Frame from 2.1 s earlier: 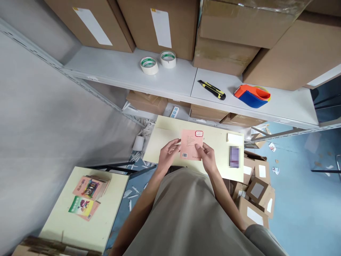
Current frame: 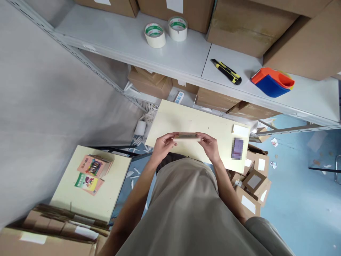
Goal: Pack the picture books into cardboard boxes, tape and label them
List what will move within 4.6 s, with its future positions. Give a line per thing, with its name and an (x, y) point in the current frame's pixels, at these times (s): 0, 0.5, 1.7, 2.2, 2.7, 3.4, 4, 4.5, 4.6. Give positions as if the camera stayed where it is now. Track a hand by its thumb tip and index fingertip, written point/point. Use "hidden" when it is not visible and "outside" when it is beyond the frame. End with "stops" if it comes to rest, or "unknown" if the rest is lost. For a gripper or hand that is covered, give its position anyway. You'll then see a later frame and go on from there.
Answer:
pink picture book: (187, 136) (191, 135) (168, 115) (168, 109) stops
translucent white foam wrapping sheet: hidden hidden (172, 137) (172, 137) (171, 138) (182, 132) (193, 140) (186, 136) (186, 136)
left hand: (179, 138)/(179, 136) (180, 131)/(183, 136) (159, 117)/(162, 111) (155, 119)/(156, 116) (148, 130)/(149, 131) (160, 129)/(160, 130) (178, 137)/(177, 133) (175, 141)/(174, 134) (174, 140)/(173, 135)
right hand: (196, 137)/(195, 135) (202, 133)/(196, 140) (169, 115)/(170, 115) (177, 119)/(182, 119) (182, 138)/(183, 143) (211, 140)/(210, 144) (224, 148)/(223, 149) (205, 141)/(204, 142) (193, 138)/(192, 139)

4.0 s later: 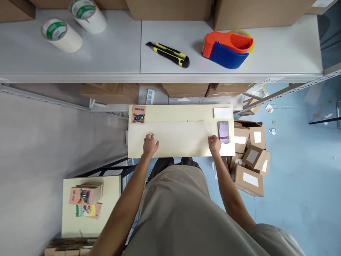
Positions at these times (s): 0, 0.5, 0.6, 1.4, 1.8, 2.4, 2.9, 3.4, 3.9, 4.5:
pink picture book: (139, 114) (139, 114) (139, 114) (139, 115) (137, 113) (175, 134) (191, 133) stops
translucent white foam wrapping sheet: (176, 139) (166, 137) (166, 137) (166, 137) (166, 137) (166, 137) (166, 137) (166, 135) (164, 137) (160, 137)
left hand: (158, 141)/(156, 137) (157, 145)/(154, 139) (155, 146)/(154, 139) (135, 121)/(132, 118) (132, 114)/(132, 116) (170, 135)/(169, 139) (188, 137)/(186, 139) (186, 137)/(183, 138) (191, 134)/(189, 134) (187, 133)/(185, 135)
right hand: (209, 137)/(209, 138) (187, 137)/(186, 137) (173, 137)/(173, 139) (142, 124)/(143, 133) (142, 124)/(143, 132) (181, 135)/(180, 139) (200, 134)/(198, 136) (206, 136)/(205, 137) (188, 141)/(187, 141) (193, 141)/(193, 141)

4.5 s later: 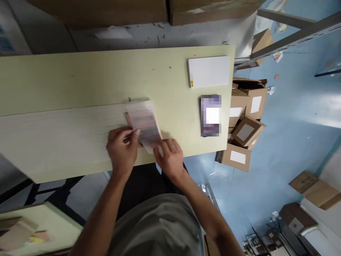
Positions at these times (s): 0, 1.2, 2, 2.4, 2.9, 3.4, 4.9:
pink picture book: (143, 126) (124, 142) (108, 141) (113, 141) stops
translucent white foam wrapping sheet: (80, 141) (60, 148) (53, 147) (49, 147) stops
yellow and black utility knife: hidden hidden hidden hidden hidden (37, 154) (98, 131)
left hand: (137, 130)/(135, 132) (125, 154)/(125, 148) (130, 166)/(131, 170) unknown
right hand: (152, 145)/(154, 142) (122, 128)/(109, 130) (106, 122)/(99, 116) unknown

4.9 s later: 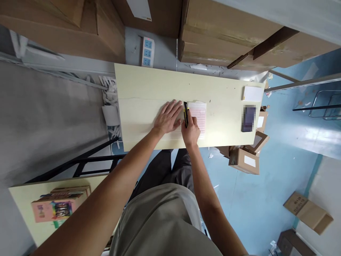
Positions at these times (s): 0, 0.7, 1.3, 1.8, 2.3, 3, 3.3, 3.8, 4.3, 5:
pink picture book: (197, 118) (197, 118) (197, 118) (197, 118) (197, 118) (197, 118) (196, 119) (198, 118) (218, 126) (221, 122)
yellow and black utility knife: (186, 115) (186, 131) (189, 157) (219, 150) (301, 51) outside stops
left hand: (181, 120)/(184, 105) (181, 120)/(184, 105) (181, 121)/(185, 106) (182, 121)/(185, 106) (241, 108)/(245, 81) (193, 121)/(191, 113) (190, 127)/(188, 122) (197, 130)/(194, 123) (218, 126)/(210, 124) (225, 141)/(223, 131)
right hand: (185, 121)/(188, 108) (187, 138)/(187, 126) (191, 164)/(189, 151) (220, 157)/(222, 143) (296, 72)/(301, 51) (257, 44)/(251, 26) (208, 123)/(208, 117) (204, 125)/(206, 125) (229, 133)/(220, 126) (224, 134)/(218, 137)

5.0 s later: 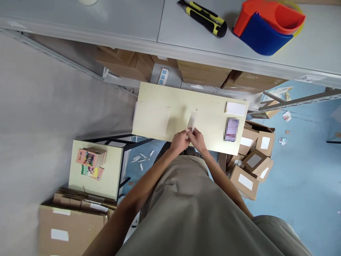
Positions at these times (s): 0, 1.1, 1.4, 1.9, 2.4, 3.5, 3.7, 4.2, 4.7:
pink picture book: (192, 122) (171, 120) (158, 116) (144, 101) (147, 98) stops
brown cardboard box with white labels: (69, 232) (69, 232) (69, 232) (69, 232) (69, 232) (69, 232) (69, 232) (69, 232) (89, 224)
left hand: (193, 138)/(194, 130) (173, 129)/(172, 119) (153, 122)/(157, 117) (138, 106)/(142, 102) (125, 113)/(131, 110) (93, 231)/(94, 223) (107, 235)/(93, 231) (103, 241)/(95, 231) outside
right hand: (187, 129)/(187, 133) (172, 122)/(170, 126) (158, 119)/(161, 116) (143, 105)/(146, 103) (136, 110)/(143, 108) (94, 227)/(100, 220) (101, 227)/(105, 227) (100, 237)/(102, 237) outside/(81, 254)

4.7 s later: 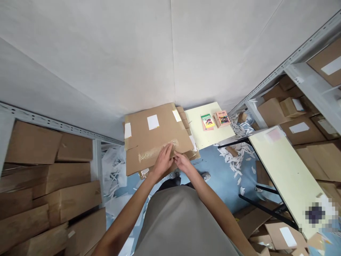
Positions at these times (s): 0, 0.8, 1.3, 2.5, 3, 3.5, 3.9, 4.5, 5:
brown cardboard box with white labels: (157, 137) (245, 149) (285, 169) (306, 166) (310, 164) (321, 165) (321, 166) (318, 166) (310, 165)
left hand: (172, 158)/(173, 143) (219, 126)/(213, 114) (284, 138)/(279, 135) (330, 132)/(318, 136) (335, 147)/(313, 139) outside/(328, 146) (336, 146)/(328, 135) (336, 146)/(330, 142) (331, 145)/(326, 143)
right hand: (173, 152)/(174, 150) (293, 174)/(285, 172) outside unknown

